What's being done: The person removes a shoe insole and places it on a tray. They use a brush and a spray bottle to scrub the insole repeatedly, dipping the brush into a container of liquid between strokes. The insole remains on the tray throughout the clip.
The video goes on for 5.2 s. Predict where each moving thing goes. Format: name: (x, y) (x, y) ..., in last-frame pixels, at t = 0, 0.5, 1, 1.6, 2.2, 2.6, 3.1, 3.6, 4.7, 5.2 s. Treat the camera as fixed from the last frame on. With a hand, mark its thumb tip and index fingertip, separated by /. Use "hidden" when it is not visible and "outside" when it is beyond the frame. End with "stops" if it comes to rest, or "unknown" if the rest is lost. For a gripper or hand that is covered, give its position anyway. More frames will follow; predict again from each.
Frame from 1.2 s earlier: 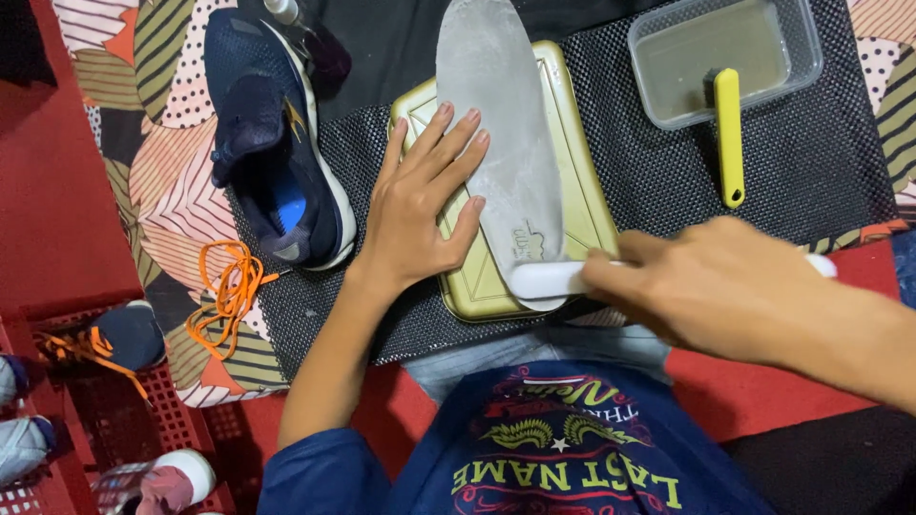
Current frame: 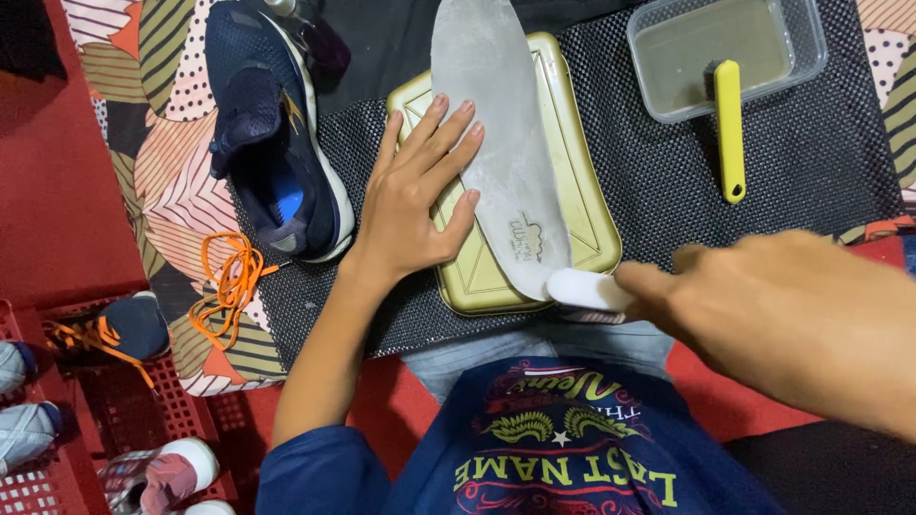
white scrub brush: (687, 303) (670, 283) (641, 236) (636, 244) (621, 198) (642, 240) (636, 232) (645, 224) (646, 267) (644, 267)
left hand: (472, 192)/(483, 129) (473, 191)/(484, 127) (474, 191)/(485, 129) (473, 192)/(483, 130) (472, 192)/(485, 131) (470, 191)/(483, 131) (470, 190)/(483, 132) (468, 190)/(481, 133) (497, 190)/(492, 210) (466, 231)/(462, 224)
right hand: (685, 307)/(642, 292) (634, 276)/(628, 277) (578, 243)/(612, 241) (611, 260)/(557, 237) (588, 235)/(565, 205) (584, 277)/(577, 246) (579, 265)/(571, 237) (587, 264)/(569, 228) (581, 283)/(618, 267) (578, 286)/(613, 264)

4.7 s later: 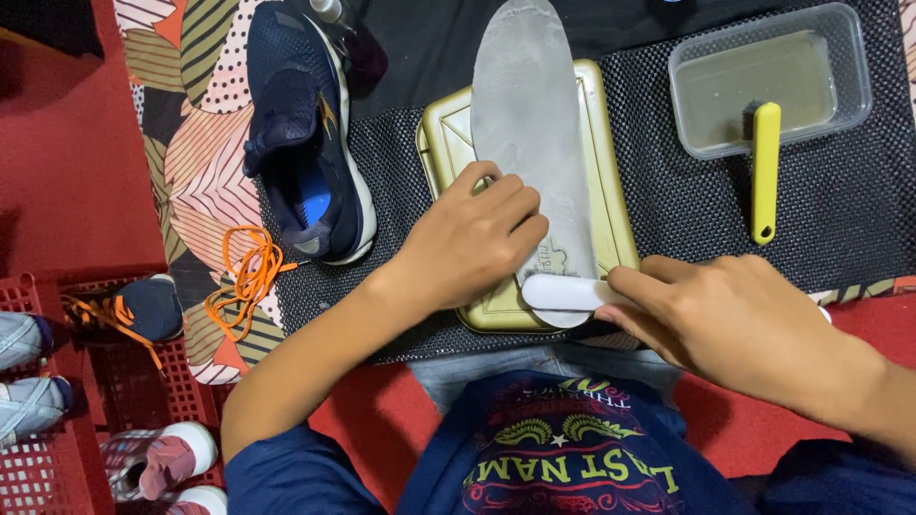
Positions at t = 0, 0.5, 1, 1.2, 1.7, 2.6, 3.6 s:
white scrub brush: (673, 303) (670, 303) (667, 304) (667, 301) (664, 239) (690, 258) (641, 224)
left hand: (527, 212)/(520, 232) (494, 253)/(491, 245) (384, 383)/(385, 340) (452, 278)/(467, 254) (513, 229)/(529, 172) (524, 234)/(512, 211) (561, 313)/(562, 320)
right hand: (604, 313)/(642, 299) (600, 315)/(638, 296) (600, 313)/(637, 295) (600, 311)/(639, 293) (599, 246)/(642, 234) (613, 261)/(657, 243) (570, 252)/(600, 224)

